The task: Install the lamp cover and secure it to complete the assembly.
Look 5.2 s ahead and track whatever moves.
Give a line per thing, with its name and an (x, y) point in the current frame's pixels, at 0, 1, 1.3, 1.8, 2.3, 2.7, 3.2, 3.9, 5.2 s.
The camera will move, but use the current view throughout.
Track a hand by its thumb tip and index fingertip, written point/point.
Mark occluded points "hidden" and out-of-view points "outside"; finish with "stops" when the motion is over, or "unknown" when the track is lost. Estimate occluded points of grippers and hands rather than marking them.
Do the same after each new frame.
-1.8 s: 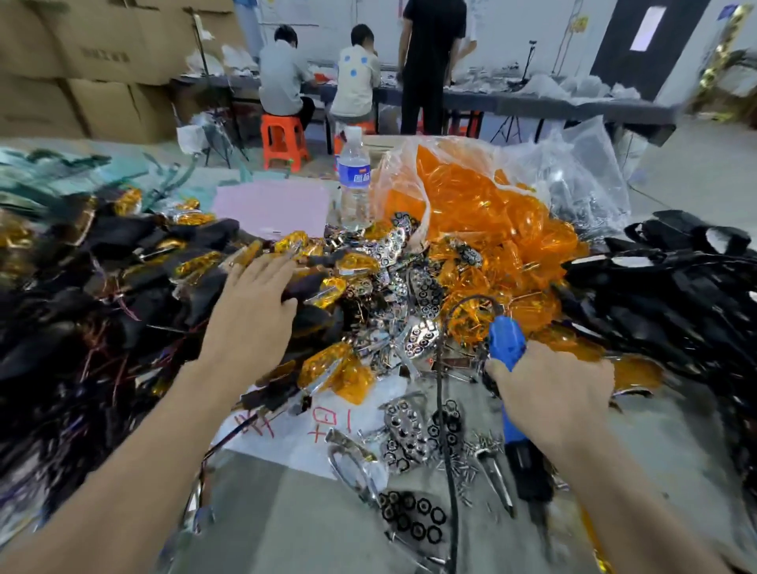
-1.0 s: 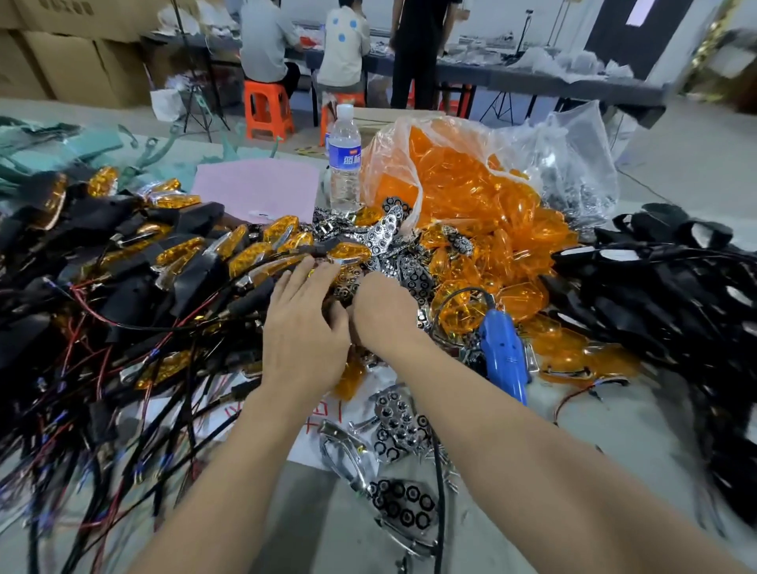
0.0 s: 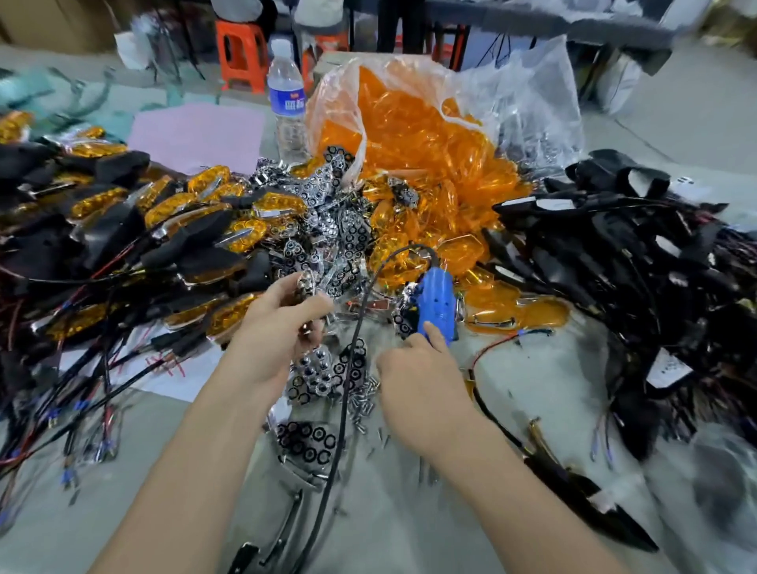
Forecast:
chrome multi-hole reflector: (307, 288) (381, 311) hidden hidden hidden (410, 332) stops
black lamp housing with cable: hidden hidden hidden (637, 368) (475, 356) (390, 377) (361, 417) stops
amber lamp cover: hidden hidden hidden hidden hidden (504, 307) (441, 325) (328, 310) (342, 329)
chrome trim strip: hidden hidden hidden hidden hidden hidden hidden (401, 329) (360, 342)
left hand: (328, 300)/(311, 275) (395, 312)/(398, 288) (484, 322)/(490, 305) (519, 357)/(532, 335) (474, 317)/(471, 349) (409, 343)/(402, 344) (424, 325)/(431, 304) (322, 298)/(331, 299) (343, 336)/(356, 321)
right hand: (397, 378)/(386, 375) (542, 334)/(544, 296) (617, 385)/(614, 362) (643, 362)/(626, 351) (432, 353)/(455, 355) (510, 345)/(506, 305) (458, 343)/(448, 333) (415, 336)/(395, 324) (368, 359)/(359, 338)

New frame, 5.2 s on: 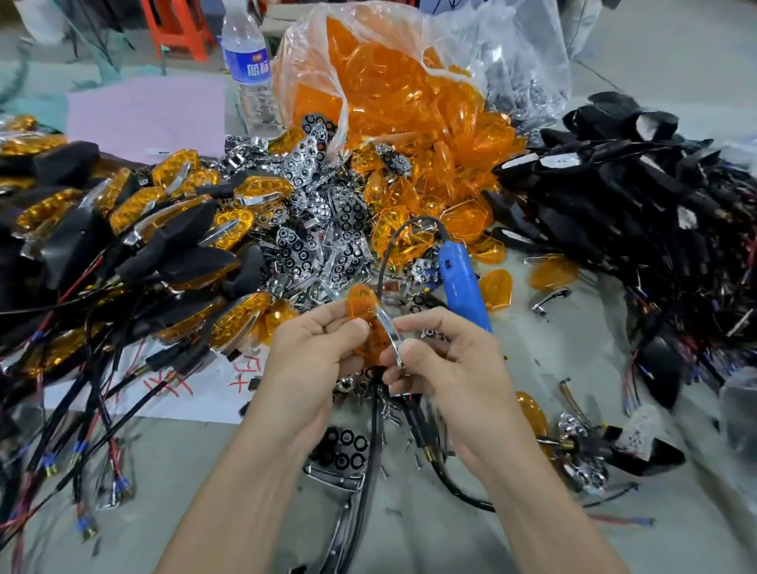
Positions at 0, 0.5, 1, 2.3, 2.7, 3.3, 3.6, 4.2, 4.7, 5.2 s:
black lamp housing with cable: (402, 396) (402, 396) (402, 396) (402, 396) (402, 396) (402, 396) (399, 372) (388, 371) (393, 366) (363, 373)
amber lamp cover: (365, 322) (408, 330) (408, 324) (390, 341) (384, 327) (365, 341) (313, 339) (290, 342) stops
chrome trim strip: (389, 334) (422, 333) (408, 332) (403, 345) (391, 337) (373, 349) hidden hidden hidden hidden
left hand: (365, 327)/(379, 310) (394, 338)/(410, 313) (405, 338)/(424, 324) (397, 326)/(400, 325) (374, 314)/(379, 308) (358, 325)/(356, 313) (316, 344)/(332, 329) (391, 346)/(405, 328) (395, 345)/(417, 352) (361, 339)/(384, 348)
right hand: (397, 349)/(390, 331) (429, 347)/(427, 337) (419, 349)/(409, 336) (411, 353)/(398, 322) (398, 356)/(412, 321) (384, 355)/(377, 352) (396, 371)/(415, 375) (379, 385)/(379, 394) (396, 353)/(407, 406) (455, 310)/(432, 297)

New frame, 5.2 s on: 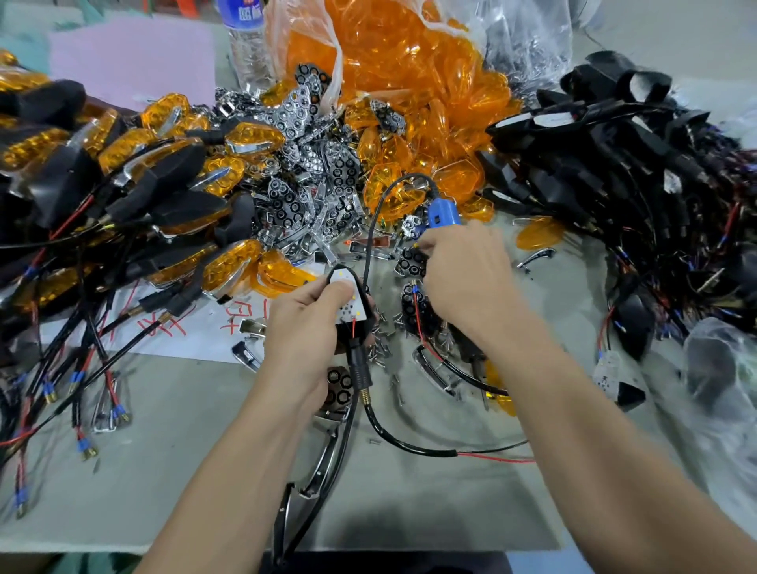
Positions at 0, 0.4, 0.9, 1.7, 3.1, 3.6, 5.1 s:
chrome multi-hole reflector: (412, 263) (411, 240) (387, 226) (375, 247) (361, 249) (339, 230) (368, 251)
black lamp housing with cable: (349, 305) (350, 296) (364, 257) (367, 276) (366, 260) (348, 243) (373, 260)
left hand: (349, 283)/(371, 288) (352, 280)/(370, 283) (361, 228)/(375, 240) (369, 226)/(386, 235) (363, 230)/(382, 233) (339, 221)/(351, 199) (359, 236)/(378, 210)
right hand: (441, 261)/(421, 250) (416, 254)/(402, 230) (387, 238)/(388, 229) (373, 260)/(379, 252) (363, 260)/(372, 268) (366, 284)/(373, 262) (377, 251)/(368, 247)

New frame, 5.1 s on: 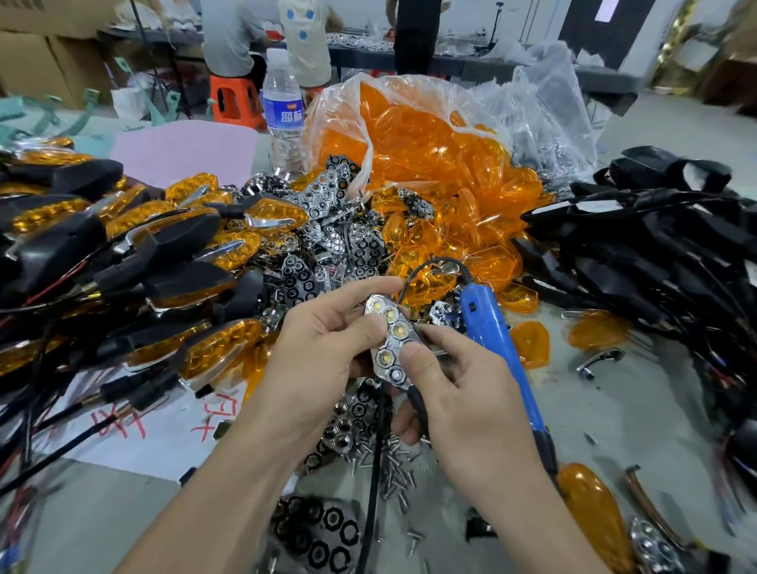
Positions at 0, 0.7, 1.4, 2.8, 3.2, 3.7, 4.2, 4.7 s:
chrome multi-hole reflector: (392, 340) (396, 354) (399, 367) (252, 306) (268, 313) (341, 335) (344, 351) (340, 355)
black lamp housing with cable: (397, 352) (402, 363) (402, 376) (262, 325) (277, 333) (348, 355) (354, 365) (354, 371)
amber lamp cover: (265, 377) (265, 377) (265, 377) (265, 377) (352, 343) (409, 313) (372, 326) (359, 335)
chrome trim strip: hidden hidden hidden hidden (336, 340) (422, 298) (394, 318) (374, 332)
left hand: (381, 320)/(405, 290) (379, 314)/(404, 319) (387, 320)/(407, 326) (237, 266)/(261, 267) (257, 270)/(277, 271) (331, 288)/(347, 285) (337, 291)/(355, 294) (339, 294)/(357, 299)
right hand: (403, 341)/(391, 335) (406, 354)/(398, 324) (397, 337)/(403, 319) (316, 400)/(283, 366) (350, 351)/(329, 345) (413, 317)/(431, 262) (378, 327)/(396, 300) (365, 368)/(353, 297)

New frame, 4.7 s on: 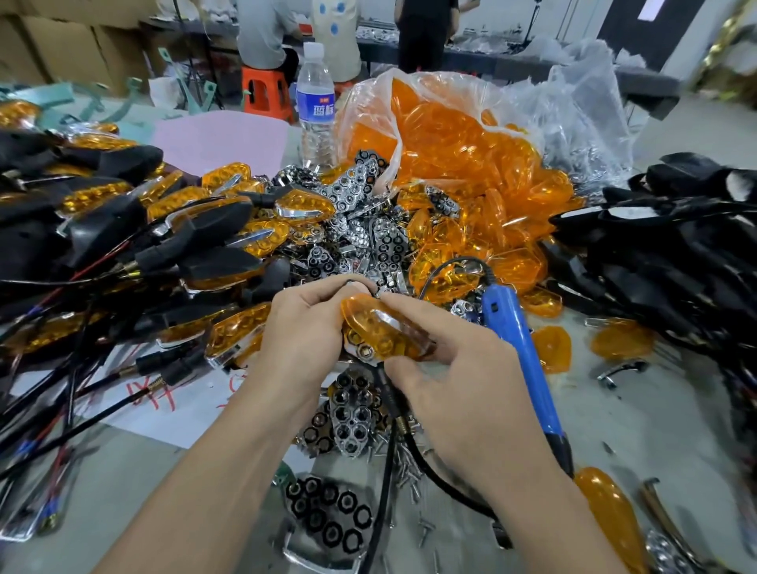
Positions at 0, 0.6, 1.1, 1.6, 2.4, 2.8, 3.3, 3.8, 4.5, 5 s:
black lamp housing with cable: (374, 362) (364, 344) (378, 338) (380, 327) (380, 313) (382, 320) (406, 340) (413, 325) (425, 316) (425, 314)
amber lamp cover: (383, 327) (380, 323) (397, 323) (399, 317) (403, 315) (407, 320) (389, 318) (402, 320) (406, 319) (401, 313)
chrome trim strip: (396, 325) (393, 329) (408, 332) (412, 327) (423, 326) (421, 328) (396, 324) (397, 328) (392, 332) (392, 326)
left hand: (363, 286)/(381, 292) (368, 279)/(394, 285) (370, 324)/(399, 292) (390, 315)/(409, 280) (396, 327)/(408, 274) (401, 331)/(410, 282) (381, 296)/(403, 283) (387, 284)/(417, 293) (395, 294)/(422, 284) (393, 275)/(426, 280)
right hand: (386, 360)/(379, 289) (362, 361)/(386, 291) (376, 352)/(395, 298) (377, 357)/(382, 312) (380, 357)/(390, 301) (391, 353)/(385, 305) (395, 327)/(423, 284) (379, 352)/(383, 316) (370, 361)/(395, 297) (374, 357)/(387, 289)

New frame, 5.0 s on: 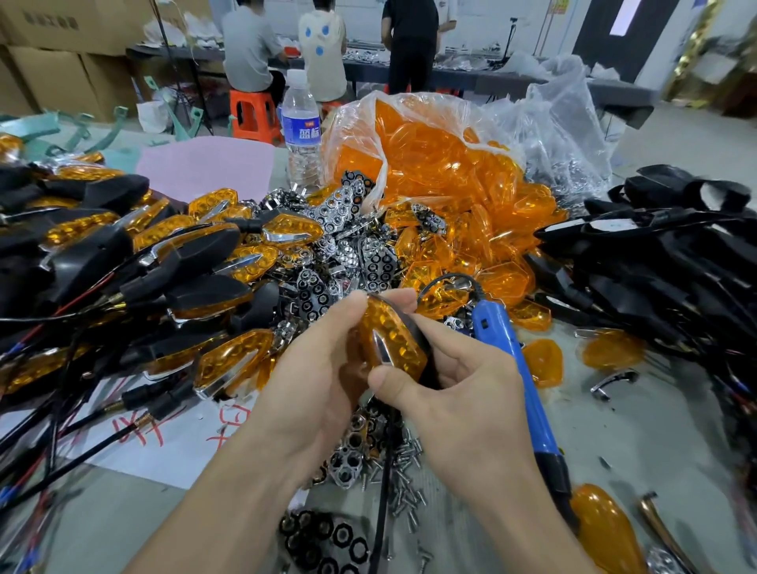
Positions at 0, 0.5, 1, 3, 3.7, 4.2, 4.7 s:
black lamp housing with cable: (414, 337) (406, 344) (444, 319) (410, 333) (407, 326) (408, 330) (402, 334)
amber lamp cover: (389, 340) (384, 346) (459, 303) (403, 368) (407, 353) (403, 368) (405, 365)
chrome trim strip: (382, 350) (375, 355) (466, 307) (405, 348) (394, 334) (397, 364) (403, 345)
left hand: (381, 299)/(414, 302) (368, 300)/(401, 323) (459, 374)/(454, 305) unknown
right hand: (365, 383)/(375, 314) (362, 385)/(365, 342) (456, 325)/(432, 295) (387, 367)/(382, 317) (378, 374)/(379, 342) (405, 356)/(404, 372) (406, 339)/(393, 348)

